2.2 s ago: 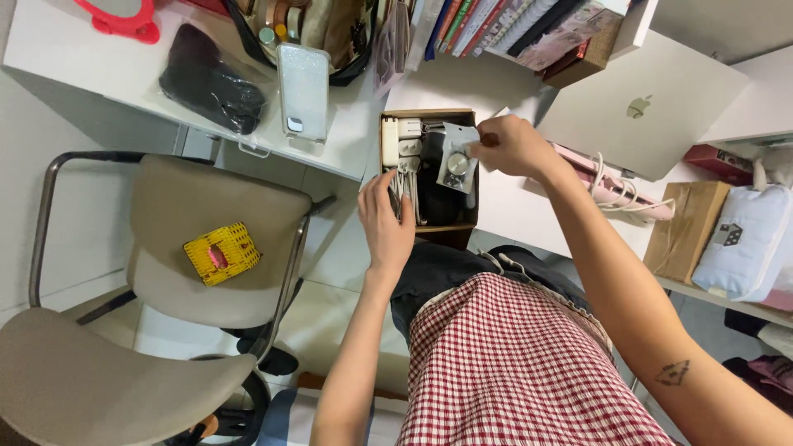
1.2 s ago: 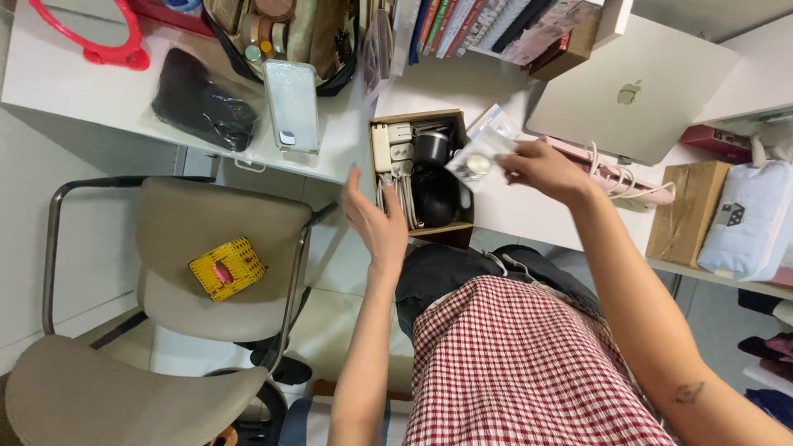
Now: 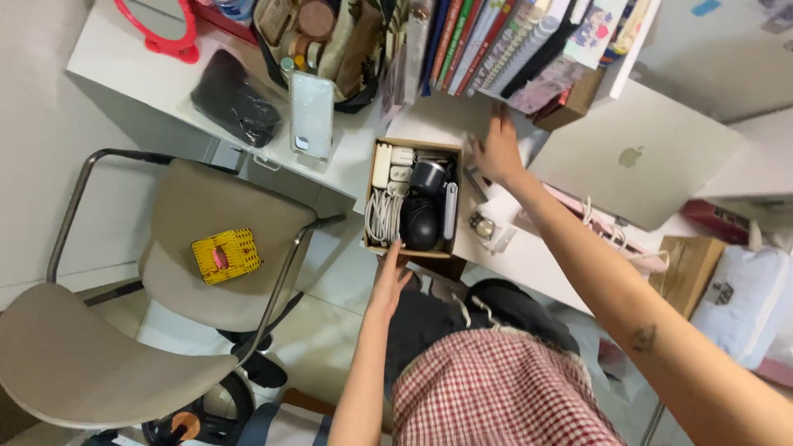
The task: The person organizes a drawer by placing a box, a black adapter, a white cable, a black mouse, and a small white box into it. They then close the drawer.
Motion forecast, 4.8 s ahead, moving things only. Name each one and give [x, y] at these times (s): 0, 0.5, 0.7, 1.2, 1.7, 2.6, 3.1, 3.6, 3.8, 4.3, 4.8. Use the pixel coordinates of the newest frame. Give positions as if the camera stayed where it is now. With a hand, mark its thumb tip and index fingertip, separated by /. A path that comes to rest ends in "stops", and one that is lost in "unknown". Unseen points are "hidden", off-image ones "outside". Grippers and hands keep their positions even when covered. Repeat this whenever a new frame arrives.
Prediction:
clear packet with round metal piece: [489, 229] [489, 229] [489, 229] [482, 227] [512, 196] [501, 166] [502, 114] hidden hidden hidden hidden
small white and blue packet: [481, 183] [481, 183] [481, 183] [481, 183] [481, 183] [486, 173] [495, 117] hidden hidden hidden hidden
left hand: [402, 235]/[391, 246] [396, 291]/[390, 286] [407, 288]/[400, 283] [473, 286]/[462, 280] [482, 285]/[473, 279] [493, 279]/[483, 273] [487, 276]/[479, 269] [487, 271]/[480, 266] [482, 277]/[474, 271] [443, 241]/[390, 252] [434, 241]/[382, 232]
right hand: [471, 135]/[488, 120] [471, 112]/[488, 108] [470, 171]/[481, 148] [484, 251]/[497, 216] [509, 217]/[503, 220] [495, 176]/[508, 186] [484, 121]/[491, 126] [546, 111]/[539, 100] [549, 104]/[540, 89] [512, 158]/[502, 154] [442, 248]/[460, 209]

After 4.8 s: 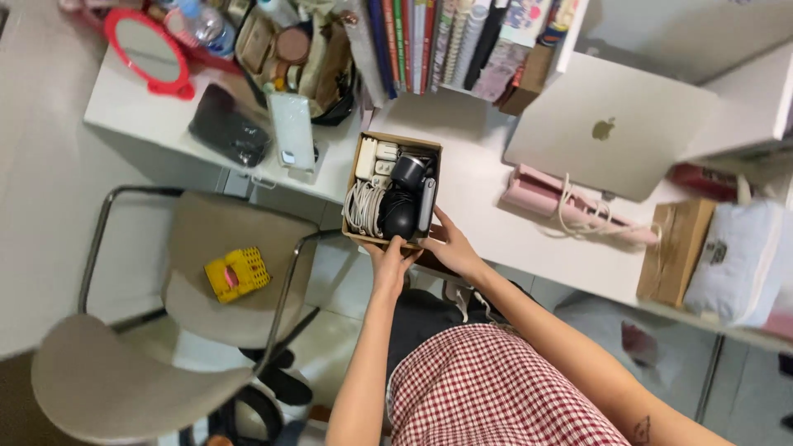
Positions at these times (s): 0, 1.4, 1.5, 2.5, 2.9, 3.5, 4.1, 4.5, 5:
cardboard box of chargers, cables and mouse: [392, 190] [448, 294] [468, 340] [486, 335] [445, 258] [435, 194] stops
white-fronted wooden drawer: [429, 263] [429, 263] [429, 263] [429, 263] [429, 263] [429, 263] [429, 263] [412, 258] [402, 245]
left hand: [406, 236]/[362, 236] [447, 339]/[445, 331] [466, 381]/[463, 370] [477, 348]/[466, 333] [441, 283]/[431, 276] [366, 270]/[393, 274] [379, 275]/[400, 285] [384, 259]/[404, 272] [387, 249]/[407, 259]
right hand: [416, 242]/[434, 204] [462, 343]/[475, 307] [483, 386]/[494, 341] [496, 346]/[498, 326] [463, 276]/[466, 272] [454, 271]/[459, 272] [491, 392]/[490, 396] [480, 385]/[480, 392] [494, 399]/[491, 401]

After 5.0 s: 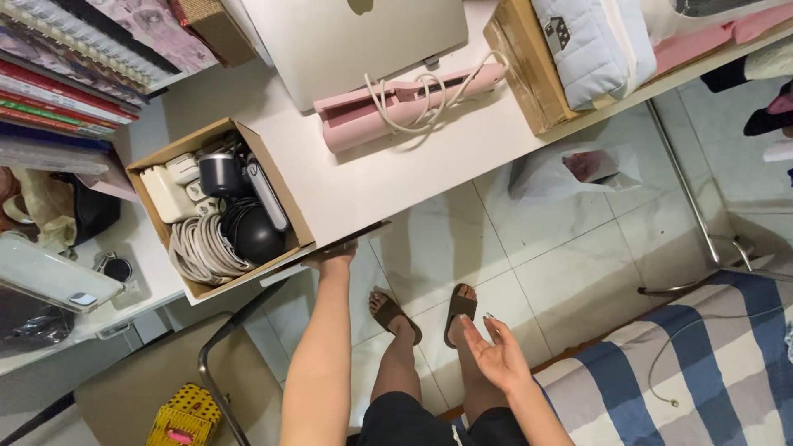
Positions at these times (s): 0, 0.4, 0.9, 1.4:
white-fronted wooden drawer: [327, 250] [327, 243] [326, 235] [326, 226]
left hand: [315, 265]/[345, 256] [318, 261]/[345, 248] [313, 241]/[336, 222] [291, 257]/[302, 256]
right hand: [489, 319]/[488, 323] [486, 325]/[480, 318] [510, 331]/[499, 324] [402, 275]/[391, 265]

